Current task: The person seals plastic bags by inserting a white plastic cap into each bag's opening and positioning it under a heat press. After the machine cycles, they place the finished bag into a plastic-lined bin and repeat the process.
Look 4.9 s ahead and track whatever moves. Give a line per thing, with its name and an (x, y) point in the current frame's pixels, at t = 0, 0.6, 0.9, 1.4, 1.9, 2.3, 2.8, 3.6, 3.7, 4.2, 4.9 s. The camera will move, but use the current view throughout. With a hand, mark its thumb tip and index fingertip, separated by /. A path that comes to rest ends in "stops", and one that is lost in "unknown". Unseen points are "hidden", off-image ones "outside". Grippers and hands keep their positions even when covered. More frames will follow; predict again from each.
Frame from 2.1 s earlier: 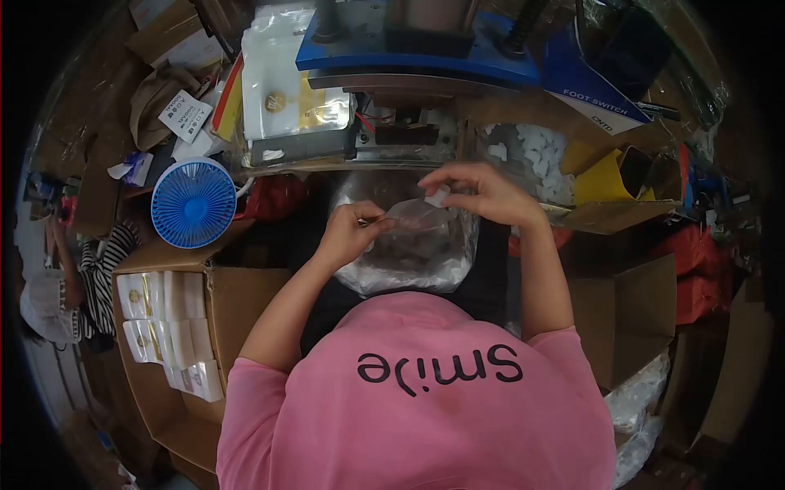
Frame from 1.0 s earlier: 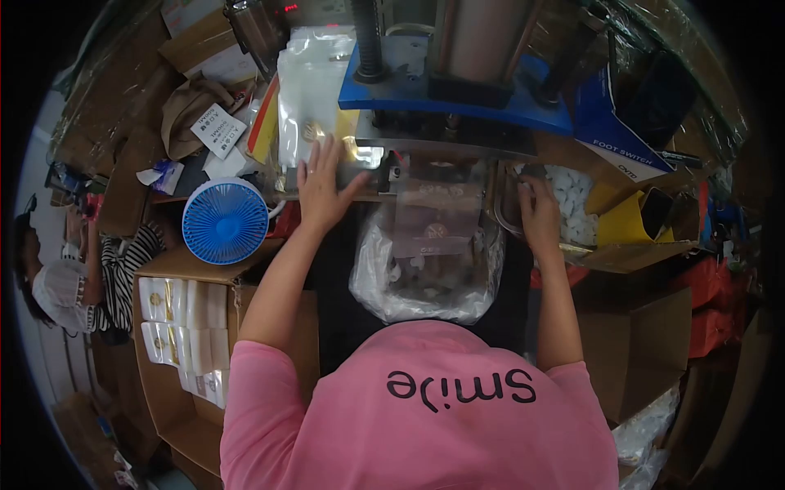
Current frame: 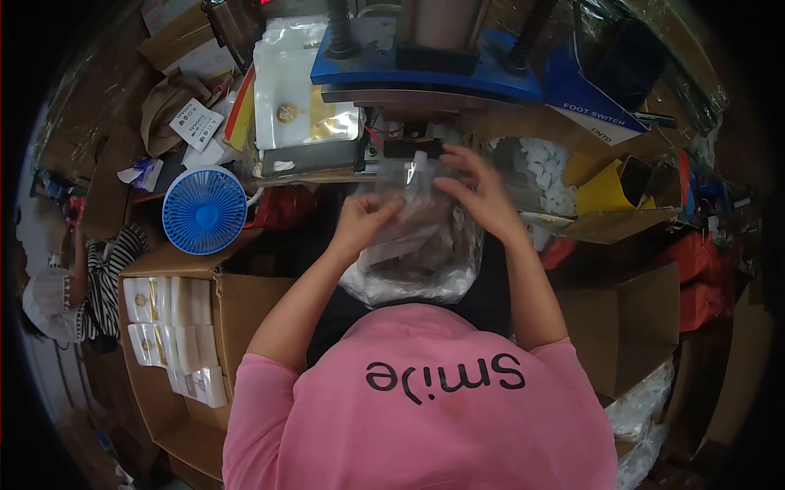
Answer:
clear pouch with gold print: (408, 206) (413, 178) (413, 178) hidden hidden hidden hidden hidden hidden hidden hidden
clear pouch with gold print: (304, 93) (304, 93) (306, 131) (420, 204) (415, 204) (410, 189) (413, 187) hidden hidden hidden hidden
clear pouch with gold print: hidden hidden hidden (304, 94) (304, 94) (304, 94) (316, 158) (416, 190) (417, 188) (423, 184) hidden
clear pouch with gold print: hidden hidden hidden hidden hidden hidden hidden (300, 93) (300, 93) (306, 108) (419, 227)
white plastic spout cap: hidden (506, 161) (496, 166) (473, 178) (417, 143) hidden hidden hidden hidden hidden hidden
white plastic spout cap: hidden hidden hidden hidden hidden hidden (506, 163) (414, 133) (412, 136) hidden hidden
white plastic spout cap: hidden hidden hidden hidden hidden hidden hidden hidden hidden (488, 190) (429, 211)
left hand: (402, 208)/(401, 215) (351, 131)/(337, 113) (302, 180)/(304, 166) (394, 219)/(391, 221) (400, 189)/(401, 196) (394, 167)/(392, 167) (308, 179)/(310, 175) (405, 171)/(406, 183) (401, 164)/(403, 179) (341, 184)/(319, 144) (401, 240)/(400, 233)
right hand: (438, 182)/(438, 159) (508, 171)/(515, 153) (521, 167)/(523, 157) (475, 187)/(473, 165) (471, 168)/(472, 149) (501, 173)/(503, 160) (501, 168)/(505, 157) (517, 176)/(528, 163) (531, 195)/(539, 184) (488, 193)/(489, 177) (441, 214)/(438, 202)

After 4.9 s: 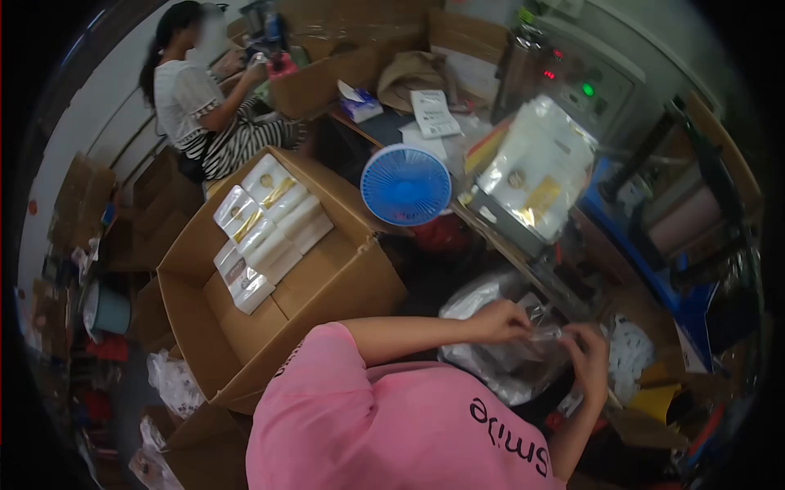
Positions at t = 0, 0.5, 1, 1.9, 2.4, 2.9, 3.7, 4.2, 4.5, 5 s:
clear pouch with gold print: (540, 337) (549, 319) (550, 314) hidden hidden hidden hidden hidden hidden hidden
clear pouch with gold print: (537, 171) (537, 171) (536, 173) (557, 317) (536, 327) (553, 314) (544, 322) hidden hidden hidden
clear pouch with gold print: hidden hidden hidden (536, 174) (536, 174) (536, 174) (524, 232) (546, 302) (538, 306) (540, 326)
white plastic spout cap: (559, 333) (586, 278) hidden hidden hidden hidden hidden hidden hidden hidden
white plastic spout cap: hidden hidden hidden (604, 331) (572, 307) (569, 303) (564, 297) hidden hidden hidden
left hand: (524, 336)/(525, 330) (557, 292)/(549, 299) (546, 234)/(542, 202) (538, 318)/(536, 317) (530, 327)/(523, 328) (562, 286)/(555, 288) (508, 241)/(515, 235) (532, 306)/(531, 306) (523, 307)/(519, 310) (522, 321)/(518, 317)
right hand: (565, 341)/(569, 331) (602, 339)/(610, 329) (591, 336)/(602, 325) (603, 338)/(610, 326) (574, 330)/(584, 313) (601, 343)/(610, 335) (604, 342)/(612, 335) (608, 348)/(619, 337) (607, 353)/(616, 342) (602, 338)/(604, 329)

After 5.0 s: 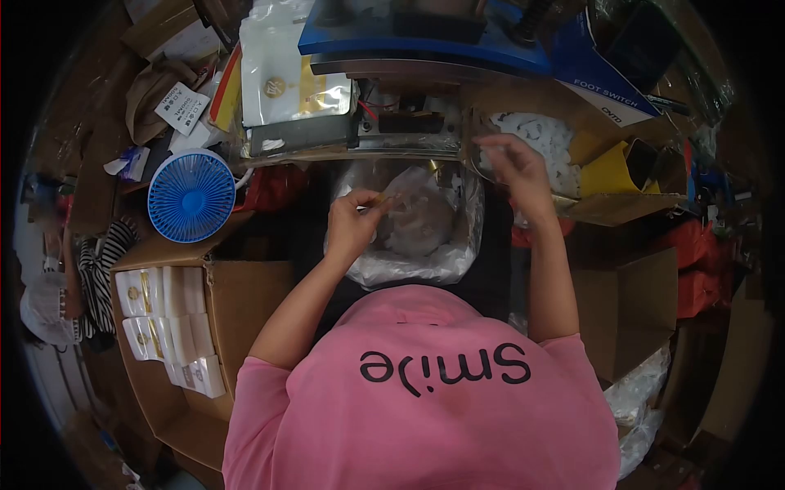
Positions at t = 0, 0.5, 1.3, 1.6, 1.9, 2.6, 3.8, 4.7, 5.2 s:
clear pouch with gold print: (407, 196) (411, 188) (407, 155) (407, 155) hidden hidden hidden hidden hidden
clear pouch with gold print: (293, 73) (293, 73) (296, 88) (329, 143) (406, 203) (406, 169) hidden hidden hidden
clear pouch with gold print: hidden hidden hidden (289, 68) (289, 68) (289, 68) (411, 183) (412, 154) hidden
clear pouch with gold print: hidden hidden hidden hidden hidden hidden (294, 67) (292, 107) (408, 197)
white plastic spout cap: (486, 159) (423, 145) (414, 123) (411, 114) hidden hidden hidden hidden hidden
white plastic spout cap: hidden hidden (494, 147) (487, 138) (419, 173) hidden hidden hidden hidden
white plastic spout cap: hidden hidden hidden hidden hidden hidden hidden (518, 151) (433, 172)
left hand: (388, 205)/(384, 203) (401, 194)/(401, 195) (322, 153)/(313, 116) (321, 162)/(319, 164) (383, 208)/(381, 209) (392, 134)/(393, 143) (396, 180)/(397, 189) (310, 169)/(306, 134) (382, 207)/(379, 206)
right hand: (487, 156)/(482, 145) (431, 157)/(431, 132) (495, 157)/(496, 136) (491, 147)/(496, 135) (426, 177)/(425, 158) (512, 164)/(517, 147) (441, 150)/(449, 130) (512, 155)/(514, 148) (441, 172)/(443, 153)

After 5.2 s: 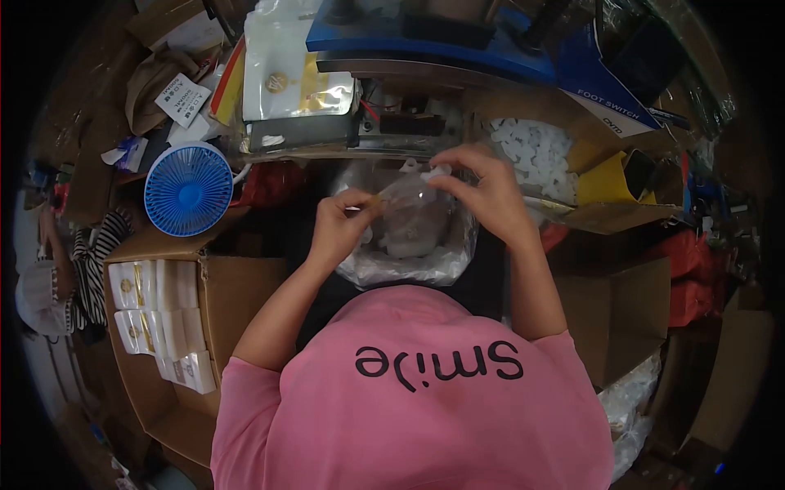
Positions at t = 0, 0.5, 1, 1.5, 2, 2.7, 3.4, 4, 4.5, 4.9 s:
clear pouch with gold print: (407, 198) (413, 174) (409, 158) hidden hidden hidden hidden hidden hidden hidden
clear pouch with gold print: (296, 69) (296, 69) (289, 79) (396, 184) (412, 182) (399, 147) hidden hidden hidden hidden
clear pouch with gold print: hidden hidden hidden (293, 64) (293, 64) (292, 88) (408, 202) (418, 170) (413, 156) hidden
clear pouch with gold print: hidden hidden hidden hidden hidden hidden (291, 63) (291, 63) (297, 102) (390, 183)
white plastic spout cap: (434, 175) (413, 109) (412, 121) (411, 134) hidden hidden hidden hidden hidden hidden
white plastic spout cap: hidden hidden (506, 165) (449, 161) (417, 114) hidden hidden hidden hidden hidden
white plastic spout cap: hidden hidden hidden hidden hidden (490, 159) (439, 188) (411, 109) (412, 126) (413, 139)
white plastic spout cap: hidden hidden hidden hidden hidden hidden hidden hidden (498, 145) (429, 165)
left hand: (381, 207)/(377, 207) (402, 151)/(403, 164) (328, 145)/(307, 107) (365, 198)/(363, 195) (399, 155)/(399, 169) (315, 168)/(306, 131) (386, 211)/(382, 203) (401, 144)/(403, 155) (306, 158)/(301, 135) (369, 199)/(368, 196)
right hand: (441, 176)/(444, 156) (506, 159)/(513, 144) (504, 175)/(502, 159) (465, 162)/(467, 145) (492, 145)/(497, 123) (496, 166)/(489, 151) (440, 191)/(443, 170) (499, 135)/(500, 122) (494, 152)/(497, 136) (439, 172)/(440, 151)

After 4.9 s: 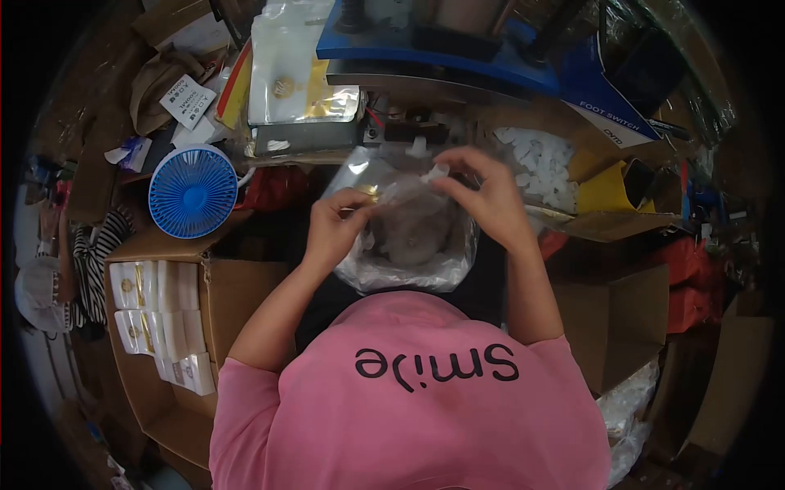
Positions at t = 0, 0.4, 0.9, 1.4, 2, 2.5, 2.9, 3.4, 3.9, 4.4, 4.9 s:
clear pouch with gold print: (395, 191) (413, 192) (416, 173) (416, 173) hidden hidden hidden hidden hidden hidden hidden
clear pouch with gold print: (302, 72) (302, 72) (302, 72) (362, 166) (415, 186) (413, 166) (413, 166) hidden hidden hidden hidden
clear pouch with gold print: hidden hidden hidden (303, 68) (303, 68) (297, 70) (327, 135) (407, 208) (414, 184) (412, 165) hidden
clear pouch with gold print: hidden hidden hidden hidden hidden hidden (300, 69) (300, 69) (300, 69) (303, 109) (411, 204)
white plastic spout cap: (434, 174) (419, 128) (419, 124) (419, 121) hidden hidden hidden hidden hidden hidden hidden
white plastic spout cap: hidden hidden (495, 173) (471, 154) (418, 120) hidden hidden hidden hidden hidden hidden
white plastic spout cap: hidden hidden hidden hidden hidden (500, 155) (494, 174) (426, 176) hidden hidden hidden
white plastic spout cap: hidden hidden hidden hidden hidden hidden hidden hidden (490, 180) (498, 169) (446, 181)
left hand: (374, 206)/(372, 203) (399, 168)/(403, 174) (340, 116)/(324, 100) (359, 187)/(358, 184) (404, 154)/(406, 166) (331, 127)/(307, 95) (313, 153)/(312, 147) (395, 213)/(397, 212) (400, 149)/(402, 161) (315, 166)/(307, 137) (374, 215)/(374, 211)
right hand: (444, 181)/(444, 160) (479, 157)/(487, 140) (493, 177)/(501, 169) (469, 160)/(473, 150) (506, 152)/(515, 135) (498, 168)/(503, 153) (510, 182)/(512, 171) (422, 176)/(422, 160) (493, 187)/(496, 171) (494, 170)/(494, 165) (456, 180)/(454, 163)

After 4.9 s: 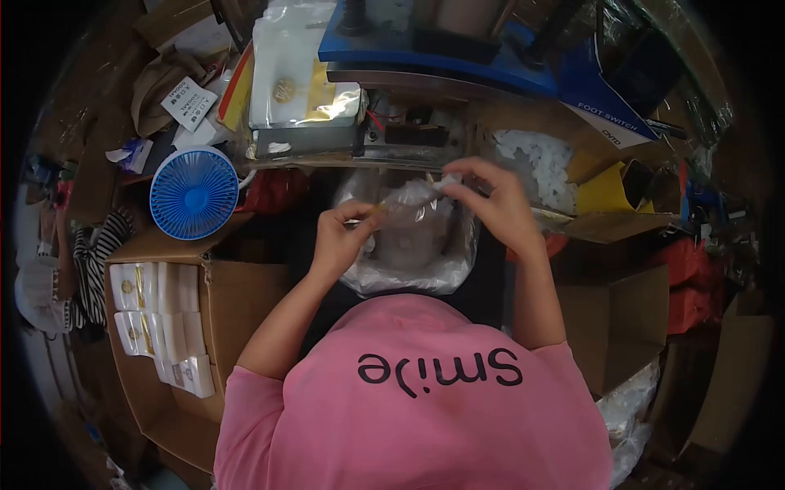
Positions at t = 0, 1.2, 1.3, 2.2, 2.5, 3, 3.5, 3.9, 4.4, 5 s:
clear pouch with gold print: (411, 206) (417, 170) (417, 170) hidden hidden hidden hidden hidden hidden hidden
clear pouch with gold print: (303, 73) (303, 73) (303, 74) (380, 170) (412, 217) (418, 181) (415, 163) hidden hidden hidden
clear pouch with gold print: hidden hidden hidden (306, 82) (306, 82) (306, 82) (307, 118) (411, 203) (416, 192) (415, 160)
white plastic spout cap: hidden hidden hidden (484, 156) (428, 188) (416, 122) (416, 148) (416, 169) hidden hidden
white plastic spout cap: hidden hidden hidden hidden hidden hidden (519, 156) (447, 174) (425, 135) hidden
left hand: (375, 217)/(375, 213) (307, 69)/(295, 48) (307, 81)/(293, 57) (375, 186)/(371, 187) (395, 223)/(392, 223) (406, 155)/(408, 167) (312, 163)/(308, 145) (382, 213)/(377, 213) (409, 181)/(406, 187) (348, 124)/(320, 91)
right hand: (455, 181)/(454, 165) (497, 161)/(498, 150) (499, 161)/(499, 150) (489, 166)/(495, 152) (433, 196)/(429, 178) (516, 161)/(524, 150) (516, 160)/(529, 144) (447, 185)/(450, 163) (468, 154)/(475, 133) (503, 171)/(514, 163)

